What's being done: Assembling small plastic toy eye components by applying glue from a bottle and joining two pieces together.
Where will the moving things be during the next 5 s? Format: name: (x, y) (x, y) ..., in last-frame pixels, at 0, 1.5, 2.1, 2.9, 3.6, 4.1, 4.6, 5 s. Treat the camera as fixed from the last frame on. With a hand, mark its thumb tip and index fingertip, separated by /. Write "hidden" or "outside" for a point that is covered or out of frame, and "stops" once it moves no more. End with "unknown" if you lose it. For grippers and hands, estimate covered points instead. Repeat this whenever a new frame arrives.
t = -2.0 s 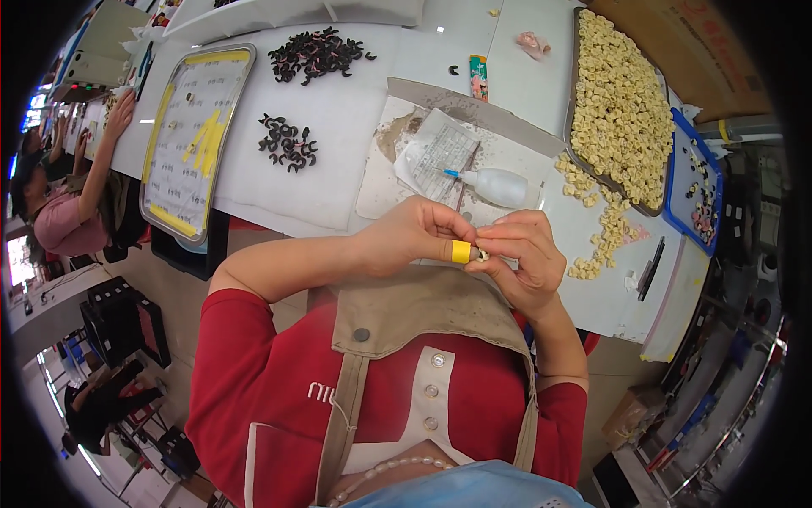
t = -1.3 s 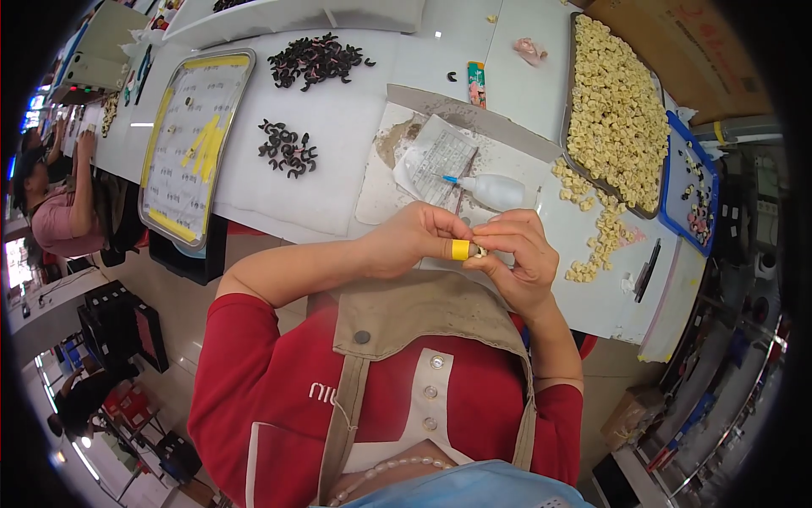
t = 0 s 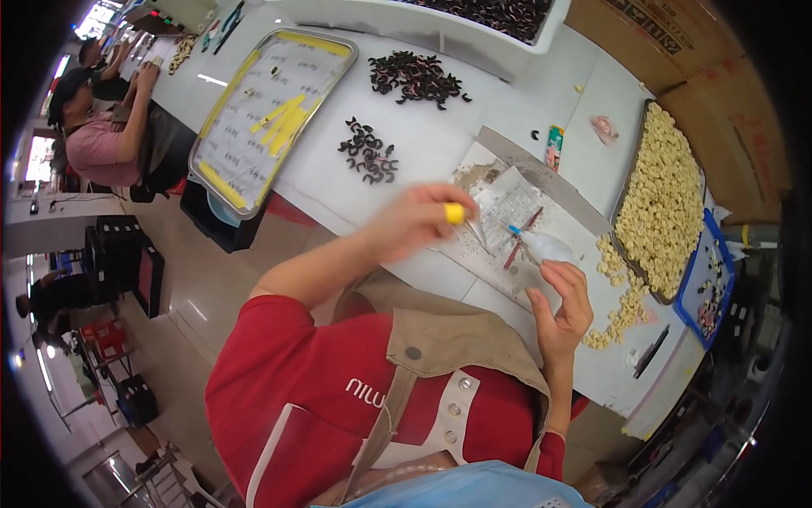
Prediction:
glue bottle with blue nozzle: (546, 248) (581, 316) (575, 321) (579, 330) (588, 327) (546, 248) (551, 241) (551, 241)
left hand: (452, 214)/(469, 205) (510, 289)/(527, 270) (507, 291)/(526, 271) (508, 295)/(528, 276) (503, 290)/(524, 273) (501, 283)/(520, 265) (516, 302)/(533, 287) (518, 300)/(534, 285)
right hand: (534, 291)/(546, 272) (575, 321)/(590, 311) (565, 323)/(583, 315) (568, 331)/(586, 323) (584, 332)/(598, 324) (551, 246)/(560, 241) (613, 325)/(620, 314) (559, 307)/(570, 289)

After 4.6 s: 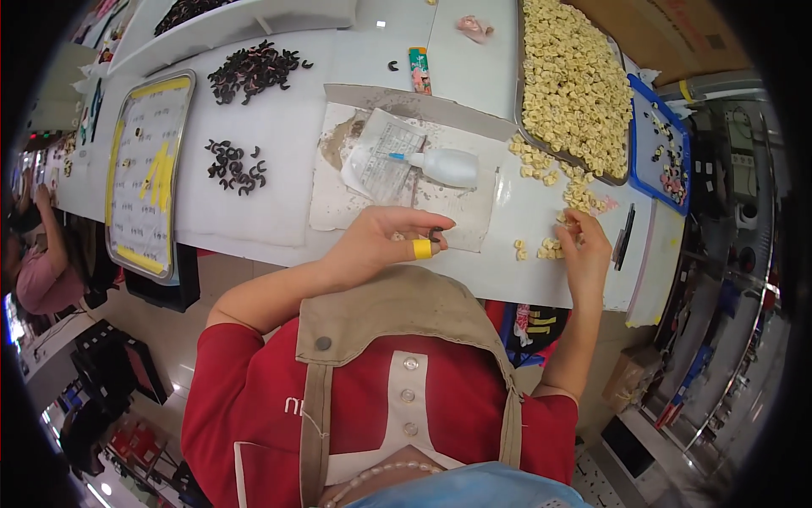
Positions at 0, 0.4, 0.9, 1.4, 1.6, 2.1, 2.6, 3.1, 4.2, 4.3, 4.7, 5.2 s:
black curved plastic piece: (435, 234) (437, 230) (441, 230) (444, 233) (445, 236) (446, 259) (453, 260) (447, 244) stops
cream plastic eye piece: hidden (487, 224) (448, 231) (449, 239) (450, 240) (450, 261) (455, 265) (452, 249) stops
left hand: (434, 249)/(448, 226) (434, 247)/(449, 223) (433, 247)/(452, 228) (436, 237)/(457, 231) (436, 238)/(455, 234) (442, 266)/(447, 257) (451, 262)/(455, 258) (434, 247)/(443, 243) (435, 251)/(441, 246) stops
right hand: (567, 228)/(571, 214) (487, 235)/(490, 212) (452, 237)/(447, 221) (440, 251)/(450, 232) (440, 252)/(449, 230) (448, 270)/(449, 244) (451, 268)/(453, 253) (451, 252)/(454, 237) stops

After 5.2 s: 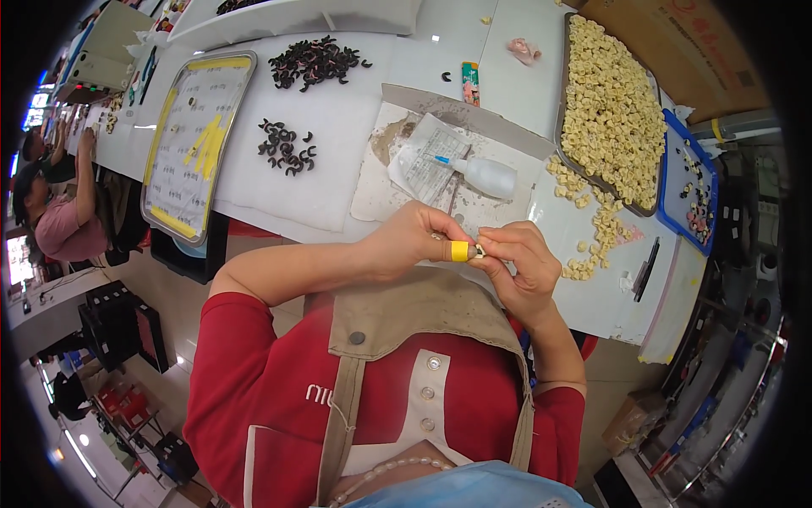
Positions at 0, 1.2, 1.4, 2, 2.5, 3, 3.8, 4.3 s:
glue bottle with blue nozzle: (488, 177) (483, 175) (482, 175) (485, 176) (484, 176) (484, 184) (538, 249) (537, 261)
black curved plastic piece: (477, 250) (406, 196) (399, 190) (272, 146) (211, 130) stops
cream plastic eye piece: (481, 251) (410, 199) (403, 193) (272, 147) (210, 130) stops
left hand: (466, 253)/(469, 252) (396, 199)/(420, 180) (388, 193)/(413, 174) (220, 125)/(220, 108) (308, 137)/(324, 129) (307, 127)/(320, 123) (447, 235)/(457, 222) (446, 244)/(459, 223)

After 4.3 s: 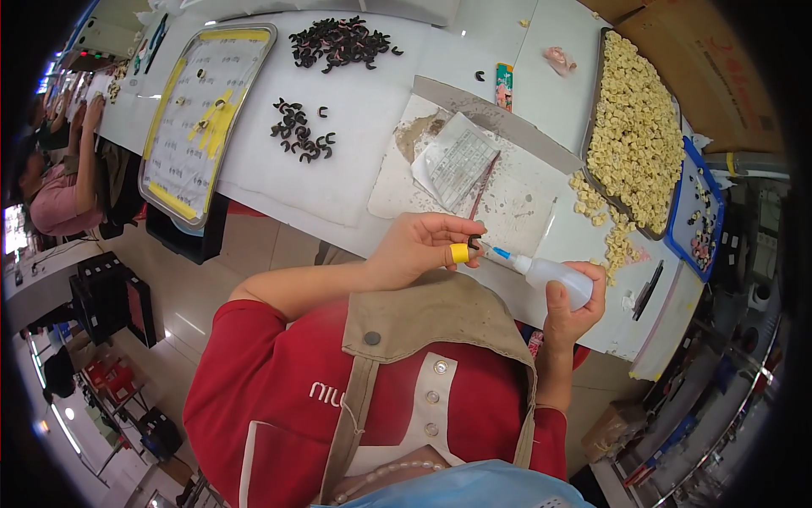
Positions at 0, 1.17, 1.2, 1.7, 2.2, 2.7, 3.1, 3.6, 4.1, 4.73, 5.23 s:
glue bottle with blue nozzle: (557, 279) (559, 289) (559, 289) (564, 287) (569, 285) (500, 210) (514, 203) stops
black curved plastic piece: (473, 241) (477, 245) (477, 245) (477, 245) (474, 239) (472, 226) (493, 245) (491, 242) (492, 248) (501, 271) (495, 272)
cream plastic eye piece: hidden hidden hidden hidden hidden hidden hidden (521, 254) (498, 251) (506, 273) (497, 277)
left hand: (467, 252)/(481, 230) (467, 259)/(484, 236) (467, 260)/(484, 236) (467, 260)/(485, 236) (463, 253)/(480, 230) (459, 239)/(484, 217) (487, 254)/(500, 240) (485, 254)/(496, 236) (484, 249)/(499, 245) (489, 266)/(501, 264) (490, 269)/(488, 270)

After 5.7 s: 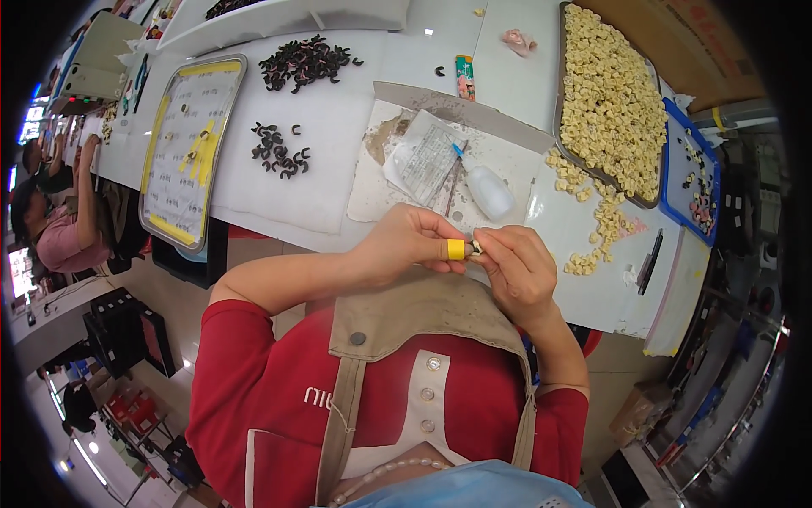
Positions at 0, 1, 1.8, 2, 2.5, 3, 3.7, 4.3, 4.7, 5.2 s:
glue bottle with blue nozzle: (488, 190) (488, 190) (488, 190) (488, 190) (488, 190) (488, 190) (539, 245) (537, 260) (537, 263) (541, 270)
black curved plastic piece: (473, 246) (471, 247) hidden hidden hidden hidden hidden (422, 237) stops
cream plastic eye piece: (477, 249) (475, 248) hidden hidden hidden hidden hidden (419, 239) stops
black curved plastic piece: (296, 128) (296, 128) (296, 128) (296, 128) (309, 118) (324, 107) (453, 223) (454, 233) stops
left hand: (462, 249)/(465, 247) (459, 250)/(467, 245) (364, 188)/(369, 170) (328, 159)/(337, 133) (319, 147)/(321, 127) (323, 121)/(332, 106) (448, 238)/(463, 213) (448, 249)/(466, 222) stops
right hand: (482, 252)/(485, 234) (479, 252)/(483, 236) (453, 231)/(453, 206) (483, 228)/(479, 211) (505, 223)/(502, 211) (512, 211)/(512, 194) (542, 254)/(554, 235) (531, 266)/(552, 251) (531, 267)/(551, 252) (535, 272)/(557, 258)

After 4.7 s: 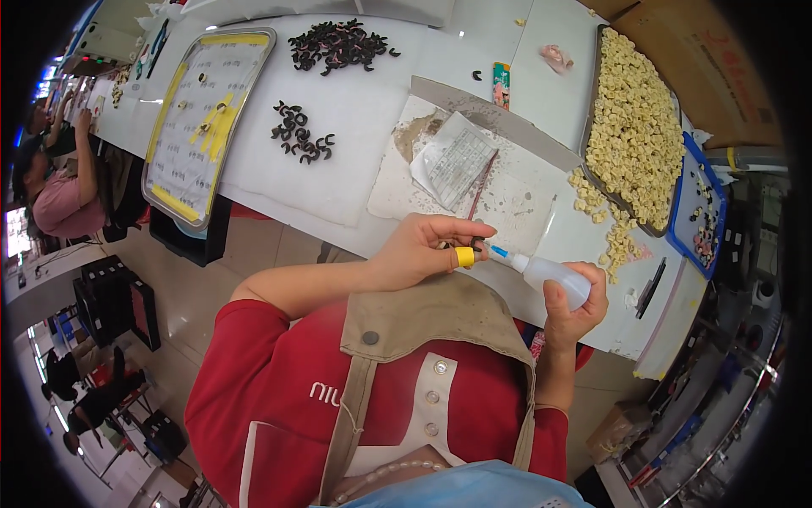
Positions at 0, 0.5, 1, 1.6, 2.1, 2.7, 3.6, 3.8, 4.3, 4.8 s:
glue bottle with blue nozzle: (556, 281) (559, 288) (554, 292) (567, 273) (549, 265) (520, 203) (513, 197) (513, 197) (505, 201) (538, 253)
black curved plastic piece: (478, 243) (481, 245) (478, 246) (473, 234) (473, 232) (467, 237) (477, 235) (477, 230) (457, 217) (463, 215)
left hand: (472, 258)/(491, 234) (472, 259)/(494, 235) (471, 259)/(491, 236) (466, 249)/(486, 228) (466, 247)/(486, 229) (460, 251)/(481, 228) (460, 240)/(487, 223) (466, 239)/(484, 217) (441, 224)/(465, 204) (454, 225)/(469, 202)
right hand: (548, 283)/(567, 271) (551, 289)/(572, 277) (543, 291)/(568, 280) (572, 275)/(583, 265) (544, 265)/(561, 260) (528, 203)/(535, 198) (588, 263)/(593, 254) (560, 262)/(567, 248) (505, 216)/(519, 196) (531, 259)/(544, 244)

